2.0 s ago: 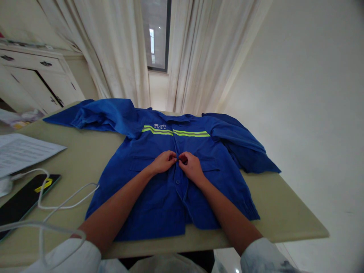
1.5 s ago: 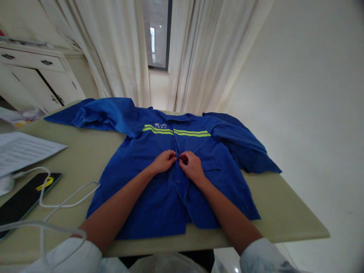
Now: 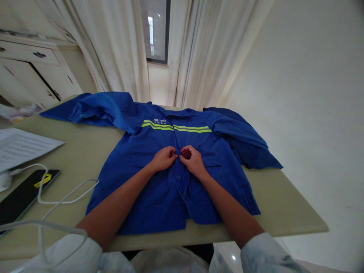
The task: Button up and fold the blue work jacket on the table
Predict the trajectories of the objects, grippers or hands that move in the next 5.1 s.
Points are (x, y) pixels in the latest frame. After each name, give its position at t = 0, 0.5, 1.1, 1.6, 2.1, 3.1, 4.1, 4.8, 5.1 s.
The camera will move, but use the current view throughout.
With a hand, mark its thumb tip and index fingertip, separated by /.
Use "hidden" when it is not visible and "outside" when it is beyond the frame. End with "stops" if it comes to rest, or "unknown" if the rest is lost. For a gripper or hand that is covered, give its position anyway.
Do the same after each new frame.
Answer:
left hand: (176, 156)/(175, 157) (176, 156)/(175, 156) (177, 156)/(175, 156) (177, 154)/(176, 155) (178, 151)/(175, 154) (180, 150)/(176, 156) (178, 150)/(177, 154) (179, 150)/(178, 149) (178, 149)/(174, 146)

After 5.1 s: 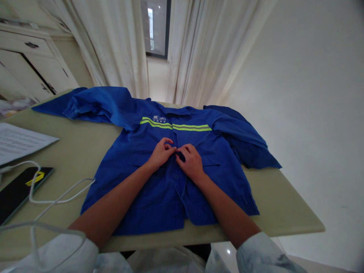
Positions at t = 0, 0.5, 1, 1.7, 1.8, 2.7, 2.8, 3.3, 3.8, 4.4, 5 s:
left hand: (177, 148)/(173, 144) (178, 152)/(177, 149) (178, 152)/(177, 148) (177, 157)/(179, 154) (177, 156)/(179, 153) (177, 156)/(178, 156) (178, 155)/(177, 155) (177, 138)/(178, 137) stops
right hand: (178, 154)/(176, 152) (177, 153)/(180, 150) (177, 155)/(180, 149) (181, 153)/(182, 149) (183, 153)/(183, 149) (180, 138)/(180, 136) (181, 137)/(182, 135) (182, 136)/(181, 134) (180, 136)/(180, 134) (181, 136)/(181, 136) (181, 136)/(181, 137)

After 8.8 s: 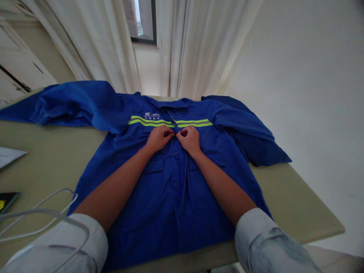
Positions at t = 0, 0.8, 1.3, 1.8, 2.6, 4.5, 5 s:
right hand: (179, 132)/(181, 135) (177, 131)/(179, 135) (176, 133)/(176, 134) (174, 135)/(175, 134) stops

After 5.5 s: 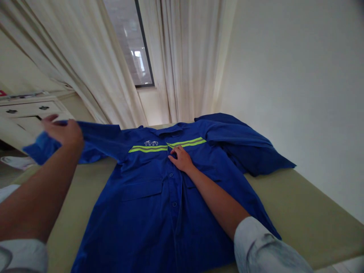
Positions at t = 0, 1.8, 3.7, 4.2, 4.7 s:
blue work jacket with reflective stripes: (172, 180) (167, 186) (184, 214) (150, 172) (156, 171)
left hand: (84, 114)/(70, 106) (127, 161)/(125, 151) unknown
right hand: (169, 157)/(171, 155) (226, 112)/(228, 111) (359, 223)/(324, 184) (239, 95)/(237, 97) (216, 151)/(222, 152)

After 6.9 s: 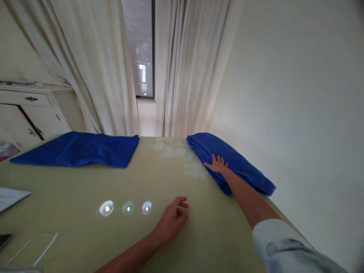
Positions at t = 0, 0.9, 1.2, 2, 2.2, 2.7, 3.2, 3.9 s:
plain blue work jacket: (82, 150) (79, 162) (139, 192) (151, 215) outside (154, 222) (149, 220) (170, 212)
left hand: (191, 213)/(189, 202) (130, 194)/(132, 194) (118, 174)/(114, 169) unknown

